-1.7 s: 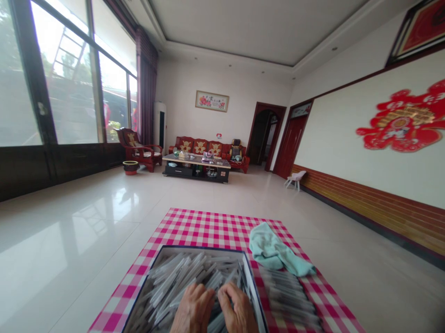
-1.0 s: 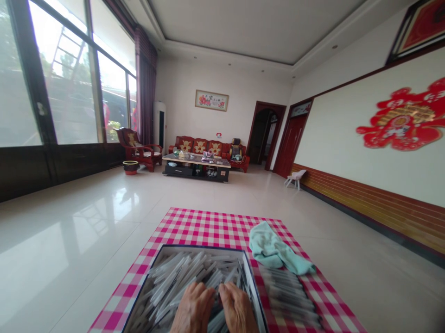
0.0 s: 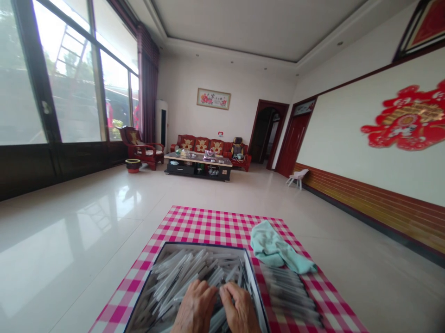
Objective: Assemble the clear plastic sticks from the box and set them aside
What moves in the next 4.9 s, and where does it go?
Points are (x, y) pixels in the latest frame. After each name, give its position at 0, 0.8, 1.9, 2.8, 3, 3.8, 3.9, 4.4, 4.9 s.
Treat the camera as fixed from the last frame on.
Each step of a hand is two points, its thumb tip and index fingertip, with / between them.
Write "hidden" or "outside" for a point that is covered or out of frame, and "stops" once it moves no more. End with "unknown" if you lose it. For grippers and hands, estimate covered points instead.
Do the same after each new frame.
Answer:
clear plastic pen: (218, 290) (199, 265) (194, 274) (193, 271) (192, 273) (192, 271) (193, 270) (192, 270) (195, 275)
left hand: (214, 295)/(218, 301) (203, 274)/(205, 270) (197, 271)/(197, 269) (195, 272)/(196, 268) (195, 273)/(195, 268) (194, 272)/(195, 268) (194, 272)/(195, 268) (193, 271)/(193, 268) (195, 274)/(197, 268)
right hand: (222, 284)/(223, 305) (205, 295)/(205, 313) (233, 309)/(215, 314) (215, 311)/(207, 316) outside (201, 328)/(194, 316) (201, 322)/(195, 313) (200, 303)/(198, 297) (202, 302)/(198, 298)

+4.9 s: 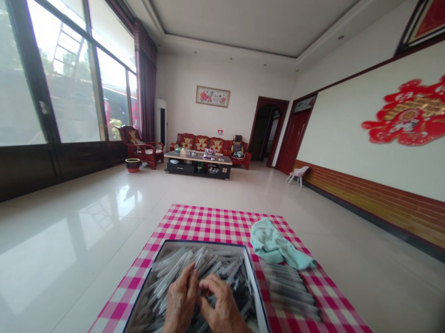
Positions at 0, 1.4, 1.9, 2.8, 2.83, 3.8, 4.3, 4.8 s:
clear plastic pen: (195, 272) (211, 280) (212, 282) (213, 280) (213, 279) (213, 279) (213, 279) (221, 274)
left hand: (195, 271)/(197, 265) (209, 283)/(211, 294) (205, 285)/(208, 291) (207, 283)/(210, 290) (208, 282)/(211, 290) (208, 282)/(210, 295) (205, 284)/(209, 290) (209, 283)/(212, 277)
right hand: (202, 299)/(197, 295) (220, 268)/(218, 265) (220, 269)/(220, 267) (222, 266)/(218, 265) (222, 266)/(218, 264) (221, 269)/(215, 269) (220, 269)/(215, 271) (235, 263)/(230, 261)

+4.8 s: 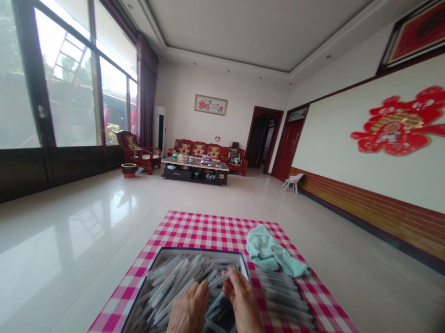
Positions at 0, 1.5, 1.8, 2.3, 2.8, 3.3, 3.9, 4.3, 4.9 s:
clear plastic pen: (217, 281) (270, 276) hidden hidden hidden hidden hidden hidden hidden
clear plastic pen: hidden hidden hidden (181, 273) (178, 273) (199, 284) (198, 280) (198, 280) (202, 282)
left hand: (205, 291)/(208, 285) (189, 279)/(194, 276) (186, 278)/(189, 271) (178, 276)/(180, 266) (181, 277)/(183, 267) (198, 290)/(203, 272) (197, 284)/(200, 269) (198, 284)/(201, 279) (201, 287)/(206, 279)
right hand: (231, 270)/(226, 269) (272, 276)/(264, 273) (239, 284)/(232, 288) (198, 296)/(191, 299) (200, 298)/(198, 297) (199, 286)/(199, 288) (213, 307)/(209, 308) (222, 275)/(219, 277) (241, 258)/(240, 259)

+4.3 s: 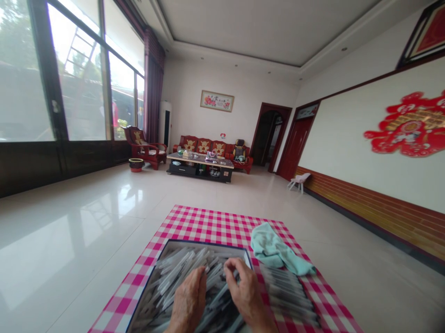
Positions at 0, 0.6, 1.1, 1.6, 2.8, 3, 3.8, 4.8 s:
clear plastic pen: (204, 272) (208, 274) (211, 273) (204, 270) (203, 270) (203, 269) (205, 271) (214, 279)
left hand: (204, 275)/(207, 271) (208, 279)/(212, 271) (210, 281)/(215, 273) (204, 275)/(208, 267) (204, 274)/(207, 266) (203, 274)/(207, 267) (205, 275)/(207, 268) (211, 284)/(218, 278)
right hand: (228, 269)/(225, 270) (247, 254)/(246, 254) (224, 261)/(225, 262) (221, 274)/(215, 274) (227, 303)/(218, 309) (225, 303)/(219, 309) (215, 296)/(207, 295) (225, 280)/(221, 279)

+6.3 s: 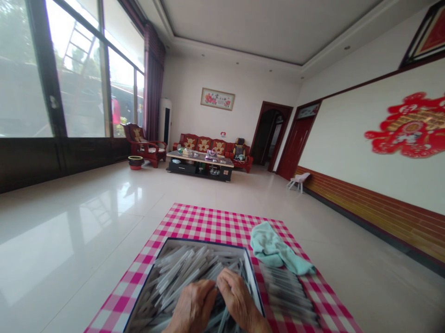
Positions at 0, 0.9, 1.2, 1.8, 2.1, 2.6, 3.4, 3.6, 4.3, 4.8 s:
left hand: (215, 288)/(214, 300) (214, 289)/(214, 300) (214, 289)/(213, 301) (214, 290)/(214, 302) (215, 290)/(214, 302) (215, 290)/(214, 302) (216, 292)/(216, 301) (216, 290)/(216, 299) (215, 290)/(215, 297) (210, 281)/(213, 281)
right hand: (220, 276)/(221, 293) (222, 275)/(220, 289) (221, 280)/(220, 290) (223, 281)/(220, 290) (222, 279)/(220, 292) (223, 280)/(222, 294) (221, 279)/(223, 298) (221, 278)/(223, 298) (221, 278)/(222, 298) (235, 267)/(230, 285)

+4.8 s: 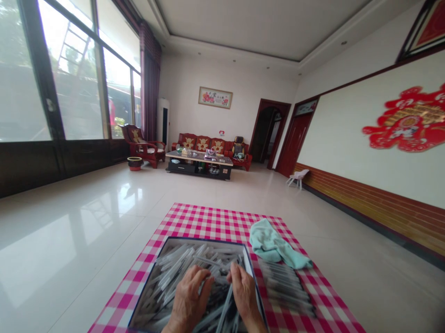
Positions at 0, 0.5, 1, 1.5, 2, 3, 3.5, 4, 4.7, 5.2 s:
clear plastic pen: (218, 275) (198, 260) (196, 260) (191, 258) (190, 260) (175, 263) (176, 261) (204, 267) (211, 273) (211, 274)
left hand: (210, 276)/(212, 277) (205, 268)/(206, 266) (197, 267)/(200, 261) (190, 265)/(191, 257) (189, 265)/(190, 258) (176, 262)/(176, 259) (177, 262)/(178, 260) (200, 271)/(204, 265) (206, 280)/(210, 281) (206, 282)/(210, 284)
right hand: (233, 263)/(229, 281) (209, 287)/(209, 295) (235, 264)/(230, 261) (222, 294)/(211, 296) (218, 298)/(208, 295) (205, 299)/(193, 299) (193, 304)/(188, 298) (215, 273)/(211, 265) (222, 264)/(219, 263) (219, 268)/(217, 268)

